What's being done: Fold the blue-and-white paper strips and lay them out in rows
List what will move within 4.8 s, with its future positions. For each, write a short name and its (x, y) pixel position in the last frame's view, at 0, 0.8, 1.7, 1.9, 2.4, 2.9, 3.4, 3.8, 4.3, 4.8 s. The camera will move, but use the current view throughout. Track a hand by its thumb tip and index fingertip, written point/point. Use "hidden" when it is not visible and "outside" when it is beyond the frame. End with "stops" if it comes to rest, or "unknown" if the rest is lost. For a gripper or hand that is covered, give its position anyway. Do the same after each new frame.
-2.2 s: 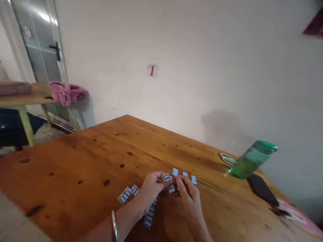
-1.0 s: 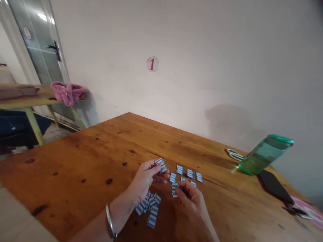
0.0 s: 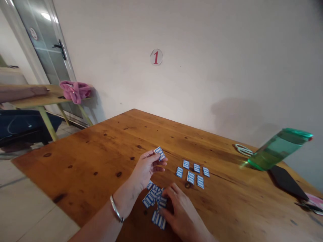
blue-and-white folded paper strip: (159, 154) (165, 158) (165, 163) (164, 182) hidden hidden hidden hidden (162, 184) (162, 184)
blue-and-white folded paper strip: (159, 220) (159, 220) (162, 229) (167, 211) (180, 183) (181, 180) (181, 184) (180, 185) (171, 167) (149, 147)
blue-and-white folded paper strip: (159, 204) (178, 190) (163, 201) stops
left hand: (161, 155)/(162, 155) (167, 160)/(165, 160) (165, 161)/(164, 164) (161, 179)/(164, 179) (184, 184)/(186, 190) (183, 177)/(182, 178) (188, 184)/(189, 189) (190, 184)/(189, 189) (173, 167)/(170, 165) (149, 145)/(148, 144)
right hand: (166, 210)/(161, 202) (179, 184)/(180, 186) (166, 221)/(160, 222) (169, 204)/(169, 203) (182, 179)/(183, 181) (186, 176)/(185, 175) (184, 177)/(187, 183) (182, 177)/(186, 183) (180, 181)/(178, 184) (175, 198)/(164, 203)

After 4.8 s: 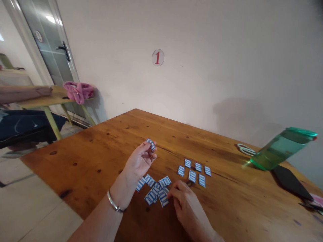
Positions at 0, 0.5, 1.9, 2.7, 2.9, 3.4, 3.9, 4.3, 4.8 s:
blue-and-white folded paper strip: (151, 145) (146, 142) (149, 143) (151, 144) (150, 143) (151, 144) (158, 151) (163, 155) (159, 152)
blue-and-white folded paper strip: (164, 198) (161, 202) (158, 214) stops
blue-and-white folded paper strip: hidden hidden hidden hidden hidden (161, 187) (167, 174) (174, 173) (166, 194)
blue-and-white folded paper strip: (151, 196) (151, 196) (146, 215) (149, 214) (145, 207) stops
left hand: (151, 144)/(150, 142) (147, 142)/(146, 140) (149, 143)/(148, 143) (151, 144)/(149, 143) (150, 143)/(149, 143) (151, 144)/(150, 143) (159, 150)/(157, 148) (165, 155)/(162, 153) (160, 151)/(158, 149)
right hand: (177, 196)/(165, 200) (176, 208)/(158, 204) (158, 199)/(150, 195) (159, 198)/(153, 199) (160, 196)/(154, 198) (164, 189)/(157, 179) (169, 175)/(169, 172) (175, 173)/(175, 172) (169, 191)/(164, 193)

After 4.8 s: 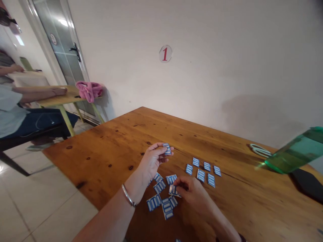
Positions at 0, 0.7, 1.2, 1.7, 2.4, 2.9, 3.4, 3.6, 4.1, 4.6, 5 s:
blue-and-white folded paper strip: (167, 149) (183, 168) (186, 171) (186, 207) (187, 216) (185, 211) (186, 214) stops
blue-and-white folded paper strip: (174, 191) (175, 186) (175, 186) (175, 186) (175, 186) (175, 186) (176, 183) (177, 182) (188, 171) (191, 168) (189, 169)
blue-and-white folded paper strip: (158, 177) (158, 177) (158, 177) (158, 177) (157, 176) (158, 175) (159, 174) (162, 161) (177, 158) (184, 167) (185, 168)
left hand: (169, 148)/(166, 147) (186, 168)/(184, 160) (178, 153)/(178, 154) (170, 150)/(170, 151) (156, 174)/(161, 173) (155, 175)/(157, 178) (155, 171)/(159, 175) (163, 162)/(165, 164) (178, 156)/(177, 156) (187, 167)/(185, 167) (189, 168)/(189, 170)
right hand: (177, 188)/(172, 190) (187, 168)/(186, 169) (189, 166)/(191, 174) (186, 199)/(186, 202) (186, 203)/(185, 210) (183, 192)/(184, 204) (176, 182)/(175, 182) (177, 184)/(175, 183) (189, 166)/(186, 170) (192, 166)/(193, 171) (191, 166)/(192, 171)

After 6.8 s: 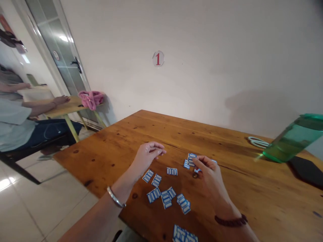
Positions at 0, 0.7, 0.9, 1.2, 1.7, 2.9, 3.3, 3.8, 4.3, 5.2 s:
blue-and-white folded paper strip: (192, 159) (187, 163) (187, 163) (185, 163) stops
blue-and-white folded paper strip: (148, 176) (149, 174) (149, 176) (148, 176) (156, 169) (176, 158) (180, 162) (182, 164) stops
left hand: (163, 150)/(163, 149) (146, 178)/(153, 173) (146, 175)/(152, 172) (147, 176)/(151, 175) (156, 170)/(158, 162) (179, 158)/(180, 158) (182, 161)/(184, 164) (183, 163)/(187, 165) (185, 165)/(189, 166) (184, 163)/(184, 165)
right hand: (192, 158)/(194, 161) (188, 160)/(191, 164) (187, 161)/(190, 164) (186, 162)/(190, 165) (184, 162)/(187, 166) (187, 159)/(188, 163) (186, 160)/(188, 164) (184, 160)/(186, 164) stops

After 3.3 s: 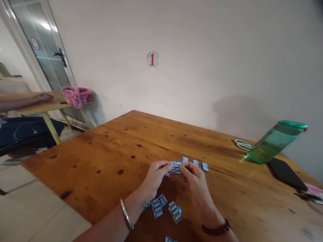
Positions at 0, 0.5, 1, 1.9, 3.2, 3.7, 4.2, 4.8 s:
blue-and-white folded paper strip: hidden hidden hidden hidden (167, 176) (170, 166) (174, 166) (177, 167)
left hand: (175, 166)/(177, 170) (176, 169)/(180, 170) (178, 171)/(181, 172) (176, 169)/(176, 170) (164, 173)/(166, 174) (170, 167)/(171, 162) (178, 164)/(177, 167) (179, 168)/(181, 168)
right hand: (178, 165)/(180, 170) (177, 166)/(178, 169) (177, 166)/(179, 168) (176, 166)/(177, 169) (184, 163)/(187, 166) (184, 163)/(187, 166) (181, 165)/(182, 168) (180, 165)/(182, 169)

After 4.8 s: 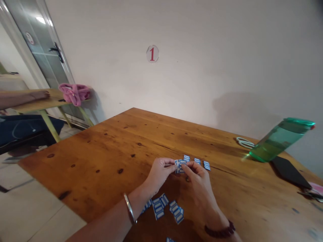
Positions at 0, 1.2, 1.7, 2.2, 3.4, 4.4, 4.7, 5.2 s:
blue-and-white folded paper strip: (182, 166) (180, 167) (183, 165) (182, 166) (187, 168) stops
blue-and-white folded paper strip: (148, 189) (148, 189) (148, 189) (148, 188) (182, 166) (184, 168) stops
left hand: (180, 167)/(182, 167) (177, 163)/(176, 157) (145, 180)/(153, 175) (142, 186)/(148, 185) (185, 165)/(184, 168) (186, 166)/(188, 171) stops
right hand: (182, 164)/(184, 168) (181, 164)/(183, 169) (185, 163)/(188, 167) (183, 163)/(185, 167) (188, 167)/(189, 169) stops

